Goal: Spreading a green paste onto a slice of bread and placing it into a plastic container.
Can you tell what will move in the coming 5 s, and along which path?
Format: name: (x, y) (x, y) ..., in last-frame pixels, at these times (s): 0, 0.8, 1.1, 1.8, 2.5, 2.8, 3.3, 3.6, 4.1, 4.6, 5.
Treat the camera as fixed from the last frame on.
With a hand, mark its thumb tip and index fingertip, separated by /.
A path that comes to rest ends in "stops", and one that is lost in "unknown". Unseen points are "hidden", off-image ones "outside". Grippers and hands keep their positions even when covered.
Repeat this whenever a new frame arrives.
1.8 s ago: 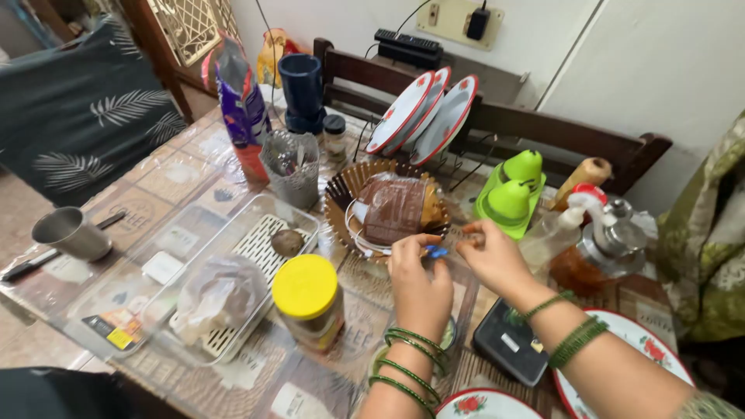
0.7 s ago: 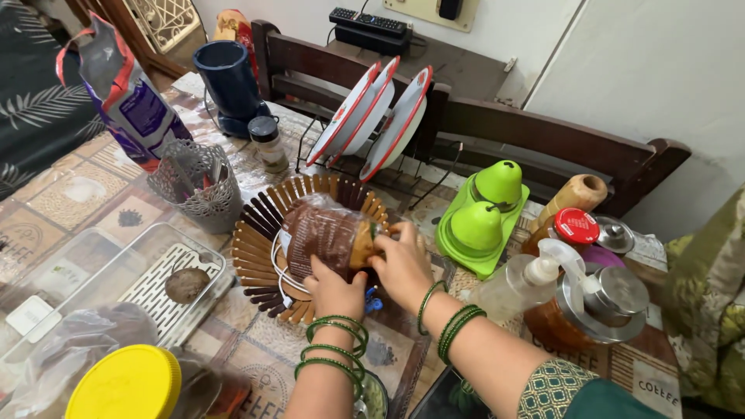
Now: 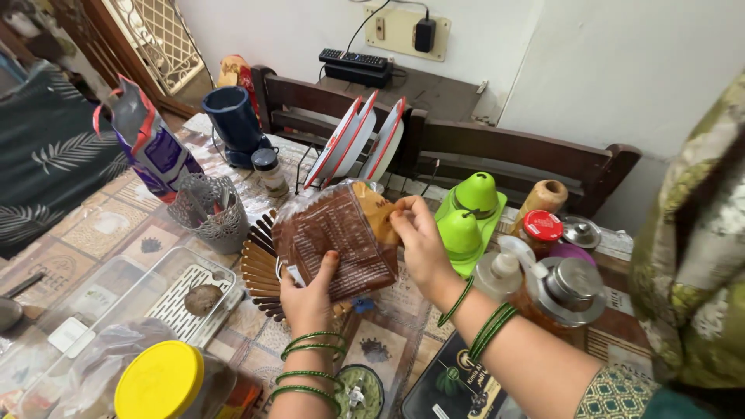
brown plastic bread bag: (340, 239) (385, 254) (400, 284) (428, 317) (439, 276) (432, 284) (410, 294) (429, 293) (374, 266) (424, 270) (443, 253)
left hand: (331, 255)/(309, 254) (345, 255)/(348, 247) (361, 277)/(365, 266) (416, 289)/(420, 246) (418, 255)/(421, 246) (378, 246)/(388, 250) (392, 240)/(388, 244) (394, 238)/(387, 243) (445, 252)/(437, 255) (519, 277)/(507, 277) (554, 290)/(543, 284)
right hand: (395, 216)/(392, 213) (417, 208)/(424, 162) (414, 213)/(426, 203) (452, 218)/(473, 213) (475, 242)/(468, 210) (489, 240)/(512, 193) (454, 293)/(465, 289) (453, 234)/(471, 217) (436, 291)/(416, 279) (524, 230)/(522, 230) (522, 234)/(517, 225)

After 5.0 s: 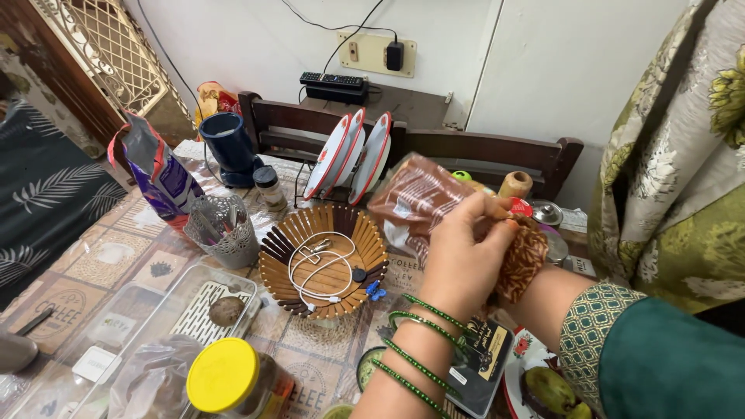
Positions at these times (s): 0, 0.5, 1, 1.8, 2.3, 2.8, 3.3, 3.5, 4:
brown plastic bread bag: (436, 212) (457, 225) (437, 244) (363, 242) (344, 224) (300, 211) (302, 220) (314, 258) (314, 258)
slice of brown bread: hidden hidden hidden hidden (377, 122) (412, 139) (405, 239) (418, 279) outside
left hand: (512, 222)/(505, 221) (484, 209)/(479, 204) (351, 236)/(366, 254) (285, 266)/(292, 279) (282, 256)/(293, 272) (304, 246)/(317, 257) (335, 269)/(350, 274) (374, 281)/(397, 277) outside
right hand: (488, 204)/(484, 197) (460, 212)/(446, 214) (453, 223)/(446, 235) (395, 224)/(398, 223) (403, 120)/(398, 109) (437, 145)/(436, 135) (429, 240)/(425, 229) (444, 284)/(441, 267) (522, 402)/(499, 398)

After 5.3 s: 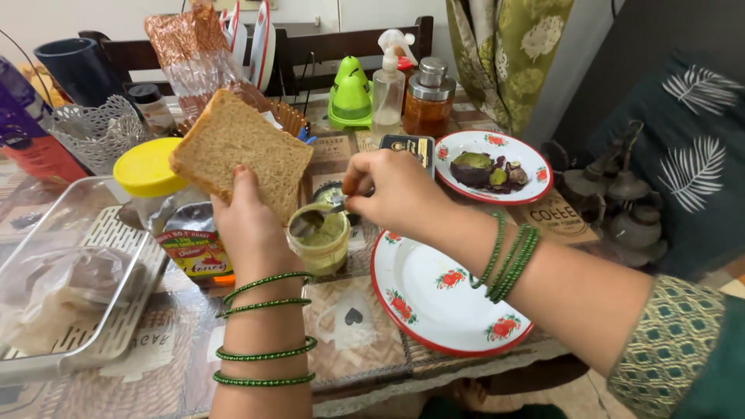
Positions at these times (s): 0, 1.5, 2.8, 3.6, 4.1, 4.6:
slice of brown bread: (242, 155) (258, 187) (257, 191) (253, 182) (254, 180) (258, 188)
metal spoon: (332, 211) (331, 222) (356, 213) (365, 193) (363, 193) (351, 167)
left hand: (240, 167)/(231, 156) (260, 201)/(243, 191) (256, 204)/(235, 195) (258, 192)/(222, 183) (262, 192)/(229, 179) (252, 193)/(224, 183)
right hand: (351, 202)/(351, 190) (327, 209)/(325, 206) (367, 192)/(362, 195) (379, 174)/(380, 176) (392, 180)/(390, 186) (385, 158)/(381, 163)

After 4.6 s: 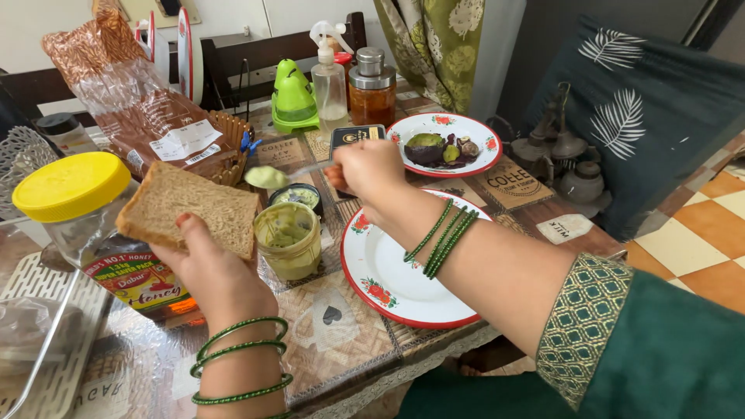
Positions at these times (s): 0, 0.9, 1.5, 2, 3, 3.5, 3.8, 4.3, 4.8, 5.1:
slice of brown bread: (191, 211) (233, 214) (243, 212) (259, 217) (259, 218) (245, 222) (240, 219) (241, 215) (237, 216) (240, 221)
metal spoon: (300, 171) (238, 177) (274, 189) (292, 149) (299, 155) (299, 196) (290, 187) (292, 212) (296, 213) (313, 181)
left hand: (182, 217)/(148, 212) (182, 228)/(210, 194) (190, 229)/(221, 203) (202, 236)/(224, 207) (202, 240)/(223, 213) (184, 246)/(222, 208) (181, 241)/(224, 202) (186, 237)/(230, 206) (180, 243)/(223, 208) (185, 247)/(217, 209)
right hand: (336, 157)/(332, 162) (269, 159)/(263, 153) (300, 164)/(299, 171) (316, 122)/(318, 128) (325, 129)/(325, 133) (324, 166)/(323, 171) (320, 169)/(315, 174) (326, 187)/(319, 192) (329, 187)/(324, 190) (345, 161)/(341, 164)

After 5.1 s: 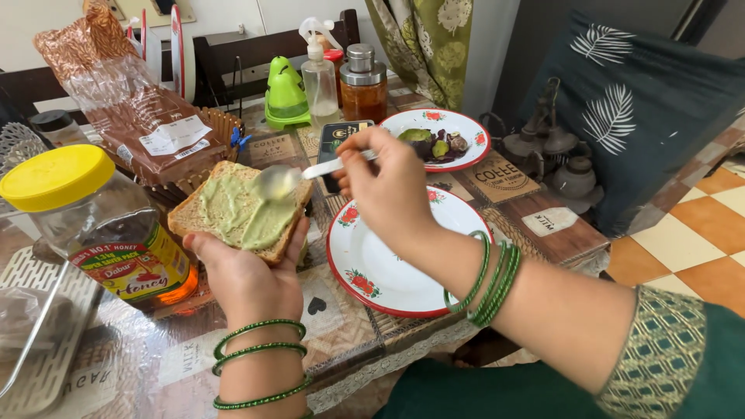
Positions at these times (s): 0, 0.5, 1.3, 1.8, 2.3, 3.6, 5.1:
slice of brown bread: (241, 211) (251, 209) (259, 209) (255, 214) (241, 214) (189, 204) (214, 211)
metal spoon: (312, 171) (309, 156) (251, 171) (243, 161) (267, 151) (270, 199) (248, 177)
left hand: (187, 235)/(218, 199) (195, 233)/(232, 196) (201, 230)/(248, 194) (198, 232)/(243, 198) (180, 233)/(217, 198) (143, 235)/(155, 210) (158, 238)/(178, 207)
right hand: (343, 152)/(340, 155) (337, 138)/(334, 141) (279, 144)/(279, 147) (270, 130)/(269, 135) (292, 130)/(291, 133) (304, 173)/(299, 175) (279, 173)/(268, 170)

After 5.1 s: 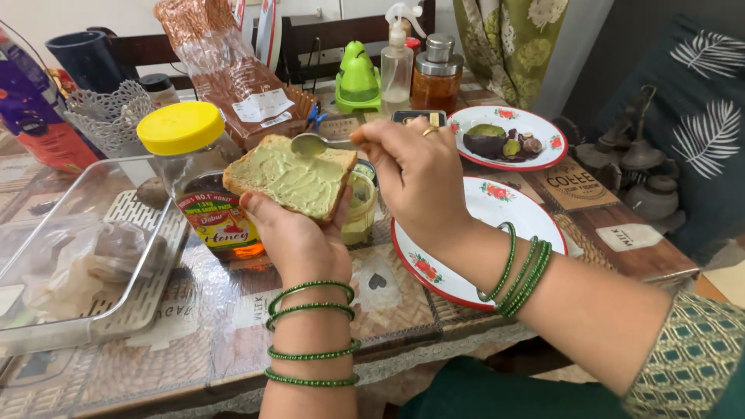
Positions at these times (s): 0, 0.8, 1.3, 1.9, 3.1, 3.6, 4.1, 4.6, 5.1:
slice of brown bread: (291, 177) (307, 178) (312, 179) (314, 185) (275, 181) (304, 183) (240, 161) (260, 145) (268, 124)
metal spoon: (338, 144) (352, 136) (349, 107) (340, 119) (344, 168) (333, 128) (358, 145) (379, 146) (350, 183)
left hand: (243, 195)/(259, 169) (256, 197)/(272, 175) (259, 197)/(277, 176) (262, 202)/(282, 177) (229, 200)/(256, 165) (253, 199)/(277, 174) (187, 174)/(198, 152) (207, 160)/(222, 136) (213, 130)/(255, 109)
right hand: (367, 144)/(357, 140) (383, 119)/(380, 120) (384, 93)/(383, 95) (366, 101)/(363, 103) (376, 146)/(373, 151) (360, 109)/(358, 115) (386, 126)/(386, 132) (403, 127)/(401, 131) (355, 162)/(355, 162)

